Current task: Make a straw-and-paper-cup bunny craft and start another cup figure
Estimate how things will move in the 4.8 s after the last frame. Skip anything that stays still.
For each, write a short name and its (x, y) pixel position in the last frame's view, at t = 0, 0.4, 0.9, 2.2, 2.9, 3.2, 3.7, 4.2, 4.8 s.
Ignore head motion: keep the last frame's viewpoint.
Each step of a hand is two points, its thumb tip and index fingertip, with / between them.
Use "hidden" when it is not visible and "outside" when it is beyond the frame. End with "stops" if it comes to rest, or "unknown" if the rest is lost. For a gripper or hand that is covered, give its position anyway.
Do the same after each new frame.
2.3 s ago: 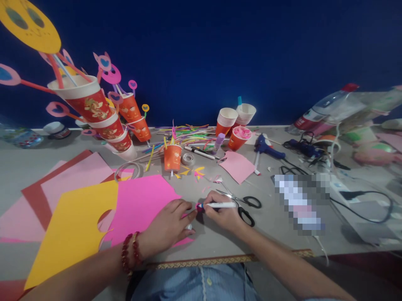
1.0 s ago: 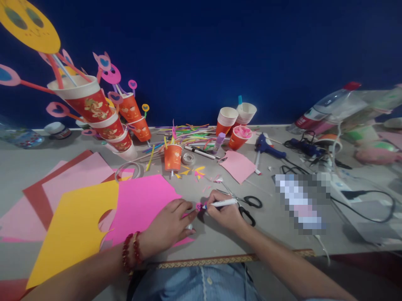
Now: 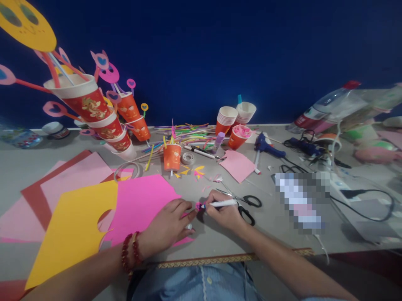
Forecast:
white marker with blue band: (220, 203) (220, 203) (219, 204) (224, 201) (231, 200) stops
small white marker cap: (189, 227) (189, 227) (189, 227) (189, 227) (191, 228) (200, 229) stops
left hand: (192, 230)/(197, 212) (192, 231)/(197, 213) (192, 231)/(196, 212) (193, 231)/(197, 212) (192, 230)/(199, 212) (202, 234)/(206, 211) stops
right hand: (208, 204)/(210, 209) (208, 204)/(210, 210) (207, 205)/(209, 210) (211, 201)/(213, 207) (219, 201)/(220, 205) stops

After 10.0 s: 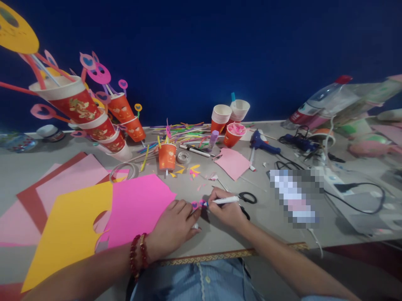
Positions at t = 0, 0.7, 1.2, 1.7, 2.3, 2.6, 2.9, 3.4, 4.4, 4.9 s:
white marker with blue band: (222, 201) (222, 201) (222, 201) (222, 200) (224, 200) (223, 200) (226, 199) (223, 199) (236, 206) (239, 235)
small white marker cap: (195, 226) (195, 226) (195, 226) (195, 226) (196, 226) (196, 226) (196, 226) (196, 226) (187, 216) (197, 226)
left hand: (198, 231)/(199, 209) (199, 230)/(200, 209) (198, 231)/(199, 208) (199, 231)/(200, 209) (198, 231)/(200, 209) (199, 231)/(200, 209) (199, 232)/(200, 209) (199, 232)/(200, 209) (194, 216)/(187, 220) (200, 230)/(193, 229)
right hand: (211, 201)/(212, 207) (211, 202)/(213, 207) (212, 202)/(214, 207) (212, 202)/(214, 207) (212, 201)/(215, 207) (211, 201)/(214, 207) (213, 200)/(216, 205) (212, 200)/(214, 205) (216, 204)/(220, 208) (217, 234)/(218, 239)

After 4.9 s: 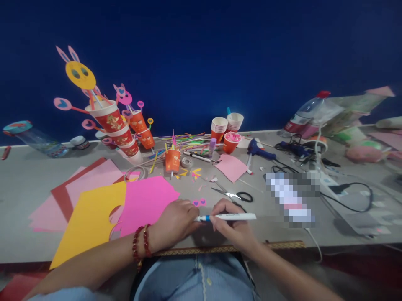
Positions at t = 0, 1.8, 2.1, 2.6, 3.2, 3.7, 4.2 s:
white marker with blue band: (229, 217) (223, 216) (215, 175) (205, 168) stops
small white marker cap: (197, 219) hidden (201, 169) (195, 161) stops
left hand: (199, 222)/(193, 221) (198, 206)/(195, 214) (177, 171)/(177, 171) (185, 200)/(186, 203) (190, 191)/(192, 189) (193, 207)/(197, 202) (190, 180)/(194, 175)
right hand: (210, 216)/(212, 221) (214, 205)/(197, 215) (205, 171)/(201, 171) (211, 176)/(204, 175) (211, 201)/(204, 199) (208, 204)/(203, 202) (207, 204)/(202, 200)

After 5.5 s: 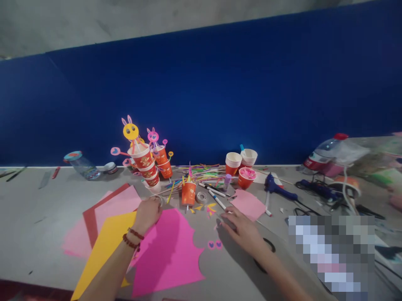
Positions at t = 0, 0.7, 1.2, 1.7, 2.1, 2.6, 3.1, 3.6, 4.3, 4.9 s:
thin white tape roll: (156, 201) (179, 202) (209, 239) (208, 227) (206, 221) (204, 221) (203, 220) (202, 222) (203, 223) (191, 222)
left hand: (158, 205)/(158, 208) (177, 216)/(182, 218) (204, 235)/(202, 244) (206, 243)/(213, 240) (209, 238)/(213, 248) (209, 236)/(209, 248) (205, 235)/(210, 242) (203, 233)/(208, 244) (205, 232)/(202, 246) (193, 234)/(198, 235)
right hand: (224, 222)/(220, 219) (215, 234)/(208, 215) (216, 239)/(213, 235) (222, 233)/(219, 221) (220, 235)/(217, 230) (218, 232)/(217, 231) (216, 229)/(216, 232) (213, 233)/(213, 231) (212, 231)/(213, 238) (230, 240)/(227, 234)

